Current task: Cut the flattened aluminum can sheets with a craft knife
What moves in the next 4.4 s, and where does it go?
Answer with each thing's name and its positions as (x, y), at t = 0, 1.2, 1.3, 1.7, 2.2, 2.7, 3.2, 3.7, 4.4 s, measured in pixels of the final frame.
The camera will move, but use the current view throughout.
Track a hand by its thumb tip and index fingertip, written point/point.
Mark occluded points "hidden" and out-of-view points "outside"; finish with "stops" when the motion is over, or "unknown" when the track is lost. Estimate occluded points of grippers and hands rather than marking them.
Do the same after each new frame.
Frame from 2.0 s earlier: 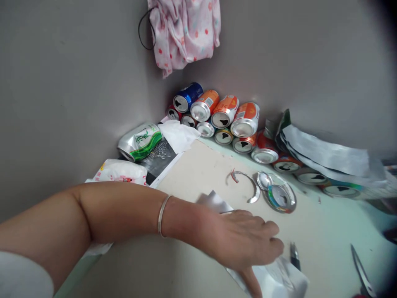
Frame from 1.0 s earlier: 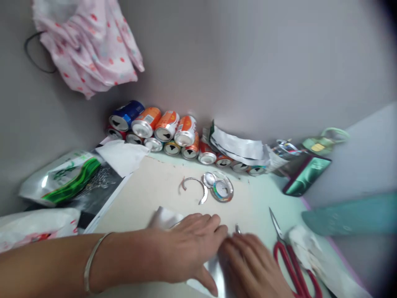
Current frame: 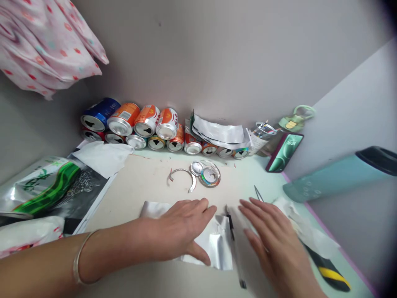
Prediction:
flattened silver aluminum sheet: (189, 238) (186, 238) (184, 239) (184, 238) (184, 238) (185, 240) (184, 239) (181, 236) (180, 244)
clear pen with black grip: (234, 247) (262, 253) (261, 249) (266, 251) (329, 240) (286, 224) (263, 209) (313, 232) (263, 214)
left hand: (208, 267)/(215, 217) (204, 266)/(215, 215) (205, 267)/(215, 214) (207, 269)/(215, 215) (203, 267)/(214, 216) (211, 266)/(214, 218) (207, 266)/(214, 217) (208, 262)/(216, 226) (193, 264)/(214, 250)
right hand: (241, 233)/(230, 212) (256, 226)/(249, 213) (258, 228)/(249, 213) (263, 240)/(248, 213) (312, 230)/(311, 218) (270, 221)/(257, 222) (252, 217)/(245, 232) (270, 226)/(268, 219) (263, 220)/(257, 198)

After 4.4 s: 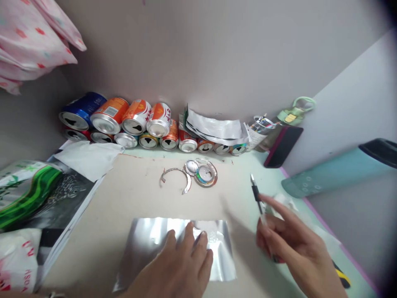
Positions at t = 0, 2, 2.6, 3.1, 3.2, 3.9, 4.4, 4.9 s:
flattened silver aluminum sheet: (176, 248) (173, 262) (172, 264) stops
clear pen with black grip: (262, 214) (260, 262) (259, 264) (260, 264) (260, 264) (260, 265) stops
left hand: (189, 269)/(211, 253) (196, 280)/(208, 261) (199, 282)/(208, 258) (197, 284)/(209, 260) (198, 283)/(209, 260) (197, 279)/(208, 258) (198, 282)/(209, 259) (199, 285)/(211, 260)
right hand: (262, 221)/(255, 197) (219, 234)/(226, 252) (218, 234)/(225, 253) (218, 235)/(226, 255) (219, 235)/(227, 254) (218, 237)/(227, 255) (218, 238)/(227, 256) (218, 241)/(226, 258)

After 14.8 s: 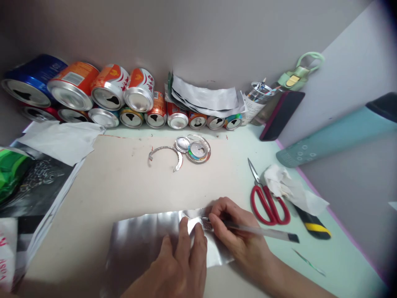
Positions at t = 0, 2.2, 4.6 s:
clear pen with black grip: (252, 229) (254, 235) (267, 245)

